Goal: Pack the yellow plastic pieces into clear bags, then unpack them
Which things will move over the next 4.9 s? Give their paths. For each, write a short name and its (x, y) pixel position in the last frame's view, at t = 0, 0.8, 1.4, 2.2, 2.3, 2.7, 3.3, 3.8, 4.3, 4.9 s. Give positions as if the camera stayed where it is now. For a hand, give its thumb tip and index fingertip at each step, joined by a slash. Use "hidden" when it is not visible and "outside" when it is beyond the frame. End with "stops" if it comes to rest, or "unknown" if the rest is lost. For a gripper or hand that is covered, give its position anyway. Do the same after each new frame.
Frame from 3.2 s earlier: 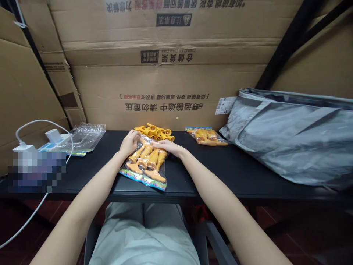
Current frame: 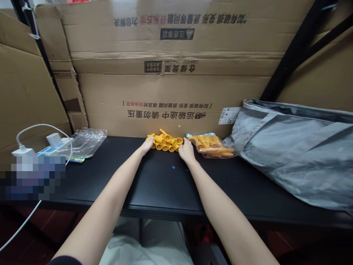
clear bag with blue header: (87, 144) (87, 144) (103, 133) (121, 145) (120, 145) (117, 145) (116, 145) (117, 145) (114, 146) (122, 146)
yellow plastic horn piece: hidden hidden hidden hidden hidden hidden (142, 141) (142, 154) (144, 151) (141, 151)
left hand: (153, 135)/(156, 135) (103, 145)/(102, 144) (110, 140)/(119, 131) (122, 148)/(128, 146) (121, 149)/(126, 146) (120, 148)/(121, 145) (122, 149)/(122, 145) (124, 148)/(125, 144) (132, 151)/(127, 150) (136, 150)/(135, 153)
right hand: (181, 144)/(182, 137) (174, 144)/(174, 136) (173, 144)/(174, 136) (160, 145)/(158, 138) (159, 145)/(157, 139) (160, 144)/(159, 140) (152, 147)/(149, 140) (152, 158)/(148, 151) (153, 155)/(151, 147) (145, 155)/(144, 146)

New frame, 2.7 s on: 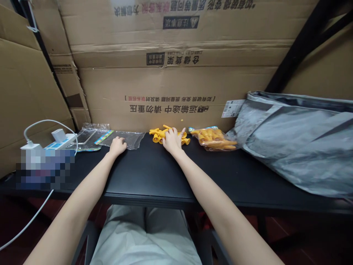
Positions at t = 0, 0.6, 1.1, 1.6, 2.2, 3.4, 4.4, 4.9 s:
clear bag with blue header: (121, 139) (120, 140) (121, 140) (118, 140) (127, 140) (138, 144) (139, 145) (144, 146)
yellow plastic horn piece: hidden (146, 136) (146, 148) (148, 145) (145, 145) (140, 146) (141, 145) (133, 148)
left hand: (124, 143)/(124, 140) (125, 143)/(125, 140) (128, 143)/(129, 139) (135, 145)/(131, 144) (139, 145)/(139, 147) (121, 143)/(123, 140) (122, 146)/(123, 143) (122, 145)/(123, 143)
right hand: (164, 138)/(162, 134) (155, 141)/(153, 135) (155, 152)/(152, 145) (157, 149)/(154, 141) (149, 148)/(147, 141) (146, 151)/(147, 148) (148, 152)/(148, 148) (141, 154)/(140, 146)

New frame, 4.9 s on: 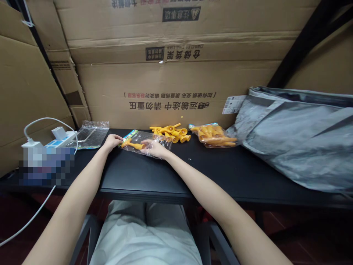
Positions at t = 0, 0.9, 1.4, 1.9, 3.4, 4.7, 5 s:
clear bag with blue header: (143, 144) (137, 142) (130, 144) (130, 145) (127, 144) (138, 147) (134, 146)
yellow plastic horn piece: (133, 146) (130, 146) (125, 147) (126, 148) (123, 147) (130, 150) (125, 149)
yellow plastic horn piece: hidden hidden hidden (160, 132) (147, 141) (137, 140) (132, 139)
left hand: (122, 142)/(123, 141) (127, 139)/(127, 141) (123, 137)/(124, 137) (124, 138)/(125, 136) (120, 137)/(121, 136) (131, 139)/(132, 136) (121, 133)/(124, 133)
right hand: (141, 151)/(140, 143) (152, 140)/(149, 139) (158, 141)/(155, 134) (155, 139)/(155, 135) (151, 144)/(153, 142) (164, 135)/(157, 136) (162, 141)/(160, 139)

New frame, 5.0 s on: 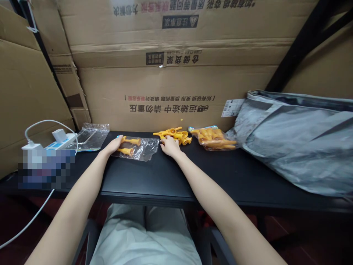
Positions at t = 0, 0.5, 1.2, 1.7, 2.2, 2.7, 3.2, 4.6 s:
yellow plastic horn piece: (125, 151) (125, 151) (123, 150) (125, 150) (125, 150) (132, 152) stops
yellow plastic horn piece: hidden (163, 142) (159, 145) (156, 137) (155, 146) (153, 143) (148, 143) (146, 145)
left hand: (122, 135)/(124, 135) (124, 141)/(124, 139) (118, 142)/(119, 138) (126, 140)/(128, 138) (127, 140)/(128, 139) (134, 142)/(136, 142) (134, 141)/(135, 139) (129, 139)/(129, 140)
right hand: (162, 144)/(160, 142) (160, 144)/(159, 139) (161, 145)/(153, 141) (157, 141)/(154, 137) (160, 147)/(154, 143) (158, 144)/(156, 145) (154, 145)/(150, 144) (153, 149)/(147, 146)

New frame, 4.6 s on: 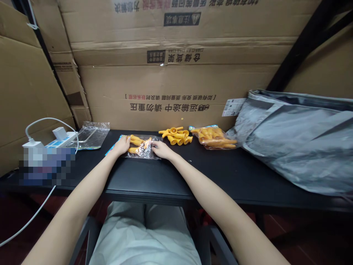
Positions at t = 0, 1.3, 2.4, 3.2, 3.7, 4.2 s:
clear bag with blue header: (136, 147) (137, 147) (129, 142) (128, 143) (130, 144) (131, 144)
yellow plastic horn piece: (136, 142) (133, 142) (129, 139) (128, 139) (130, 140) (131, 141)
yellow plastic horn piece: (147, 144) (144, 143) (137, 139) (137, 138) (138, 140) (140, 141)
yellow plastic horn piece: hidden hidden (175, 132) (175, 127) (158, 135) (154, 145)
left hand: (130, 137)/(129, 138) (123, 138)/(127, 136) (125, 138)/(125, 134) (125, 138)/(124, 134) (128, 139)/(127, 135) (129, 140)/(129, 135)
right hand: (153, 148)/(148, 145) (150, 148)/(146, 146) (174, 135)/(173, 130) (172, 134)/(174, 130) (155, 138)/(154, 134) (161, 144)/(158, 141)

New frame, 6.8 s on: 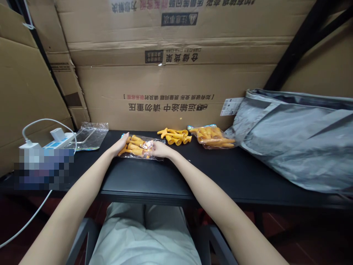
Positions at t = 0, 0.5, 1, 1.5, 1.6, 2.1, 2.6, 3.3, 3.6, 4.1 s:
clear bag with blue header: (139, 148) (138, 147) (134, 144) (132, 143) (132, 143) (132, 143) (132, 143) (134, 144) (136, 144) (137, 146)
yellow plastic horn piece: (148, 150) (145, 150) (139, 147) (137, 146) (137, 146) (137, 146) (137, 147) (138, 148) (140, 150) hidden
yellow plastic horn piece: hidden hidden hidden (177, 135) (175, 133) (168, 127) (156, 147) (154, 144) (152, 144) (147, 147)
left hand: (130, 133)/(135, 136) (131, 135)/(133, 134) (124, 139)/(125, 133) (121, 138)/(123, 133) (121, 138)/(123, 133) (123, 138)/(124, 133) (123, 138)/(124, 133) (124, 138)/(126, 133) (126, 136)/(128, 132) (132, 135)/(134, 133)
right hand: (145, 154)/(146, 151) (146, 150)/(146, 146) (160, 137)/(155, 133) (176, 137)/(176, 134) (174, 135)/(175, 131) (162, 127)/(163, 122) (158, 143)/(158, 143) (156, 145)/(156, 146) (154, 146)/(153, 146) (148, 148)/(147, 147)

